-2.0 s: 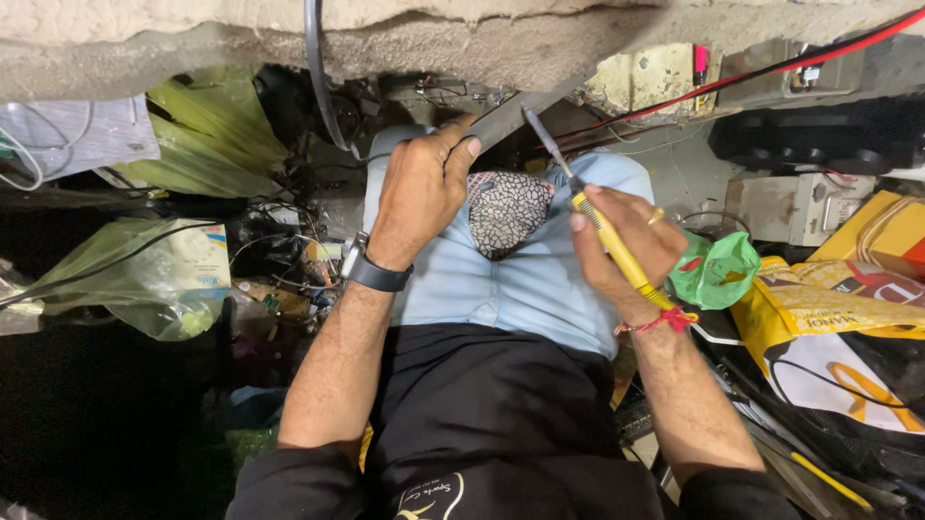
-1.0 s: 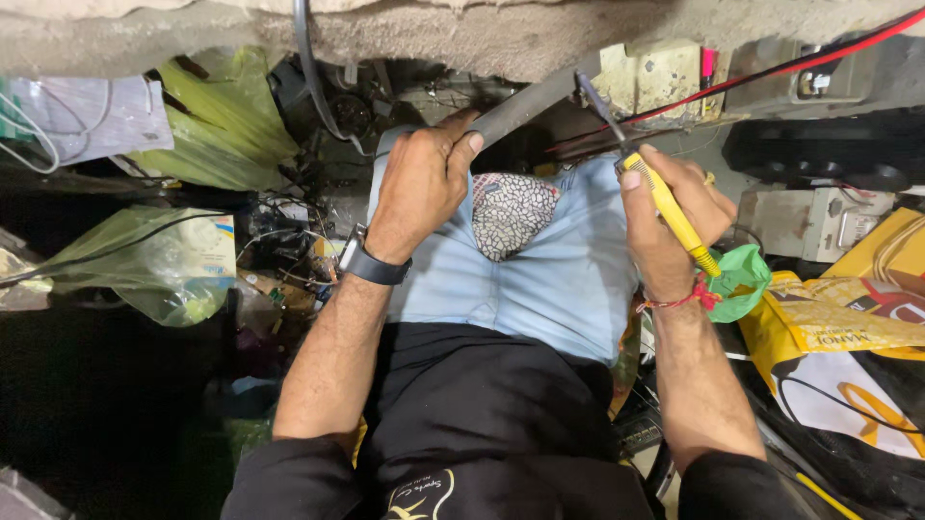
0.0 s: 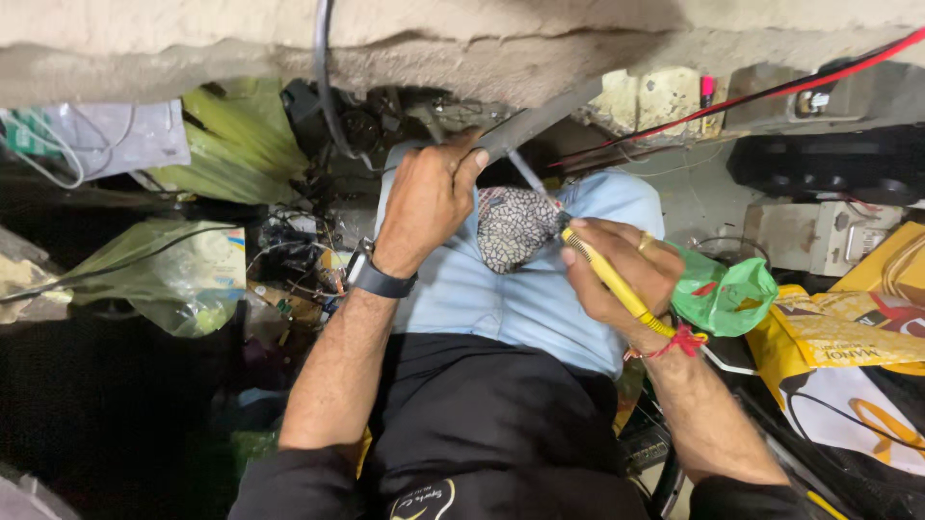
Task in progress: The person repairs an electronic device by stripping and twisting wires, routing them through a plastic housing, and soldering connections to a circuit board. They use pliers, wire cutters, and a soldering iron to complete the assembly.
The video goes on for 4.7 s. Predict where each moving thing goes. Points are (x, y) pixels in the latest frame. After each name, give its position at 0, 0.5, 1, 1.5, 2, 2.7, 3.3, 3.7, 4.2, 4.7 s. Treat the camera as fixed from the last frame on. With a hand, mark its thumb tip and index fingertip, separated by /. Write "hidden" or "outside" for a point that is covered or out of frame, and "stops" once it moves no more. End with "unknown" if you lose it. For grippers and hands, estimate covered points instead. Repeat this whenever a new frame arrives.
yellow soldering iron: (578, 243) (729, 205) (740, 207) (631, 189) (605, 206) (599, 214) (636, 189) (710, 180) (762, 211) (842, 259)
left hand: (484, 153)/(481, 129) (486, 157)/(480, 156) (490, 157)/(485, 143) (490, 154)/(486, 129) (487, 141)/(486, 116) (485, 143)/(483, 123) (484, 142)/(484, 121) (490, 146)/(489, 124) (486, 148)/(488, 126) (474, 118)/(477, 112)
right hand: (604, 210)/(611, 188) (763, 182)/(737, 200) (770, 187)/(737, 203) (632, 199)/(637, 174) (633, 187)/(635, 170) (628, 190)/(630, 168) (634, 190)/(637, 172) (730, 193)/(704, 188) (786, 194)/(753, 197) (892, 278)/(868, 244)

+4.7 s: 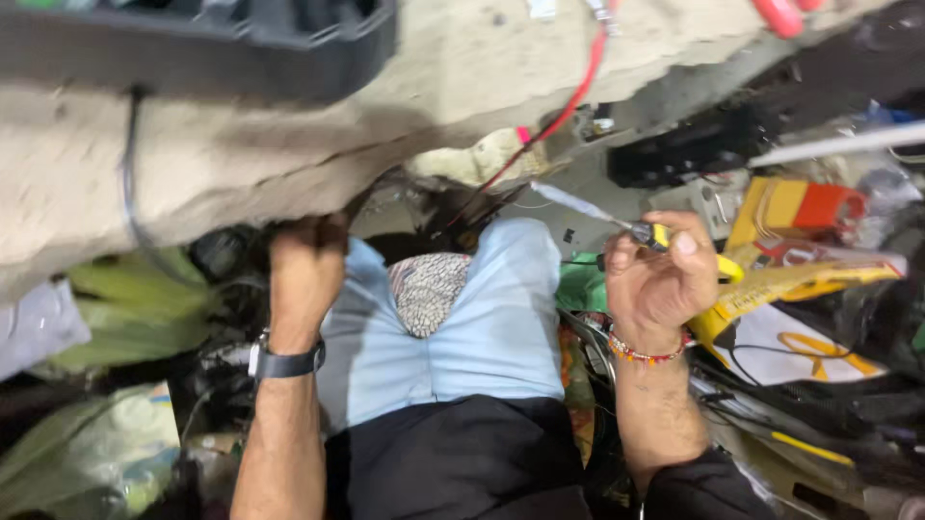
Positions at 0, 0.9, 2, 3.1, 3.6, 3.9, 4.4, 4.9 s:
yellow soldering iron: (653, 235) (878, 150) (864, 144) hidden hidden hidden outside outside
left hand: (339, 214)/(343, 209) (341, 184)/(317, 166) (344, 173)/(320, 181) (362, 242)/(350, 225) (258, 345)/(209, 331) outside outside outside
right hand: (689, 238)/(663, 219) (905, 150)/(888, 140) (889, 151)/(874, 142) outside unknown

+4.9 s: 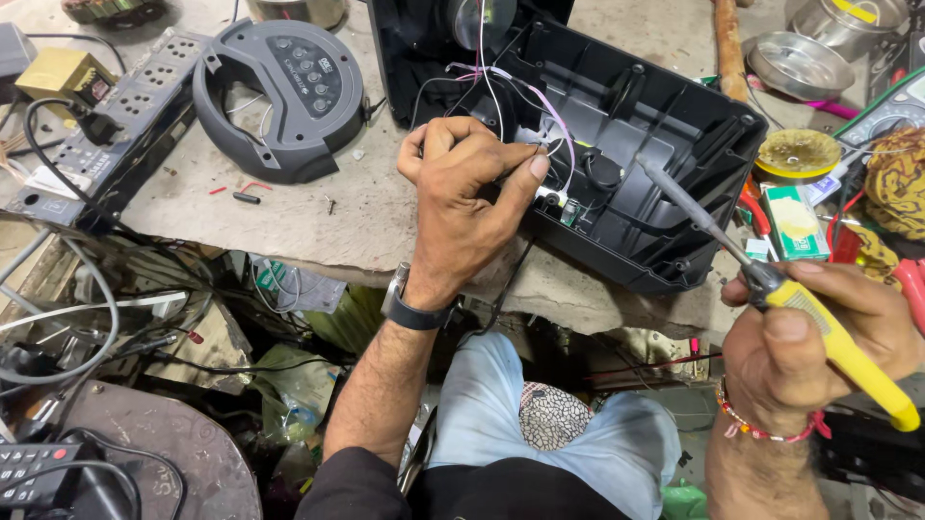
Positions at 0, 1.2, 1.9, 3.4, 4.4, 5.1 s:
yellow soldering iron: (778, 289) (680, 256) (682, 253) (686, 258) (759, 225) (721, 186)
left hand: (548, 167)/(541, 159) (538, 175)/(530, 172) (534, 178)/(528, 181) (534, 178)/(525, 178) (523, 169)/(519, 169) (517, 173)/(513, 172)
right hand: (801, 317)/(812, 274) (664, 270)/(695, 241) (666, 264)/(700, 235) (669, 267)/(699, 248) (797, 222)/(771, 223) (767, 149)/(722, 180)

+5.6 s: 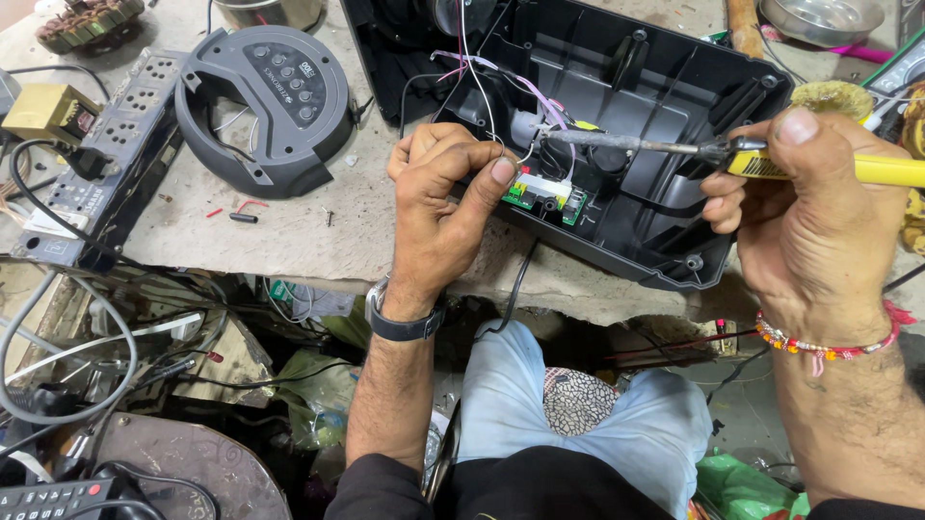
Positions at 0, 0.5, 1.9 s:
left hand: (517, 169)/(513, 165) (519, 169)/(515, 166) (493, 166)/(482, 153)
right hand: (792, 127)/(747, 153) (785, 128)/(745, 155) outside

